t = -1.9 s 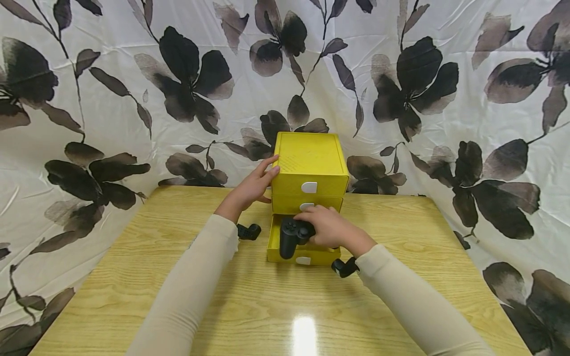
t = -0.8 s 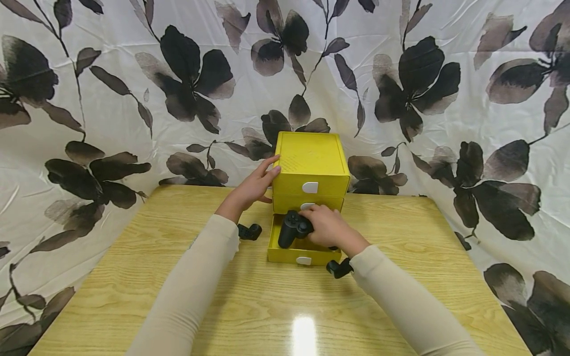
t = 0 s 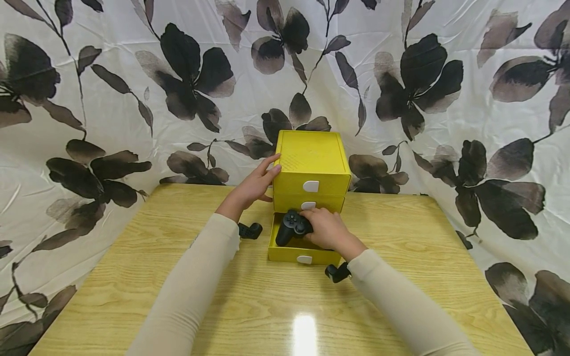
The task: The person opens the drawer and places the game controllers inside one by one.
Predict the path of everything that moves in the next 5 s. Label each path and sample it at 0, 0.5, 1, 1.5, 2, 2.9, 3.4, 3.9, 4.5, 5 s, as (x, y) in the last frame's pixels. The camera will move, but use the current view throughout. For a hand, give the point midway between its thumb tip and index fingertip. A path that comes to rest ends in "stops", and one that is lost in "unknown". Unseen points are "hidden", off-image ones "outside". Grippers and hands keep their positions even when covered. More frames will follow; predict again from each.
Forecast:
right hand: (293, 226) (295, 229) (295, 234) (295, 236) (294, 235) (295, 232) (298, 234) (303, 240) (304, 251) (302, 255)

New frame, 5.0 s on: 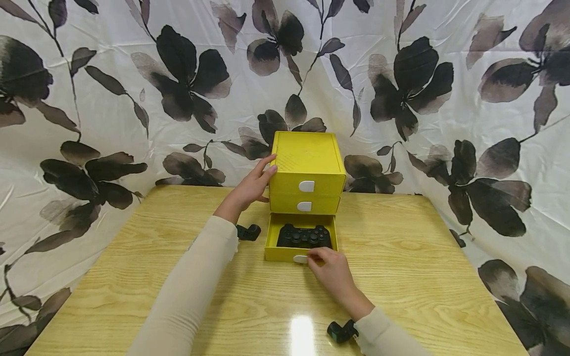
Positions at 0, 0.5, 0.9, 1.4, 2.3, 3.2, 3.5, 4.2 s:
black game controller: (304, 236) (304, 236) (304, 236) (304, 236) (305, 233) (305, 227) (305, 224) (303, 218)
yellow drawer with white tab: (301, 253) (301, 253) (302, 253) (301, 253) (303, 250) (304, 241) (303, 237) (302, 227)
right hand: (299, 255) (296, 256) (293, 257) (294, 257) (297, 252) (298, 243) (297, 239) (296, 229)

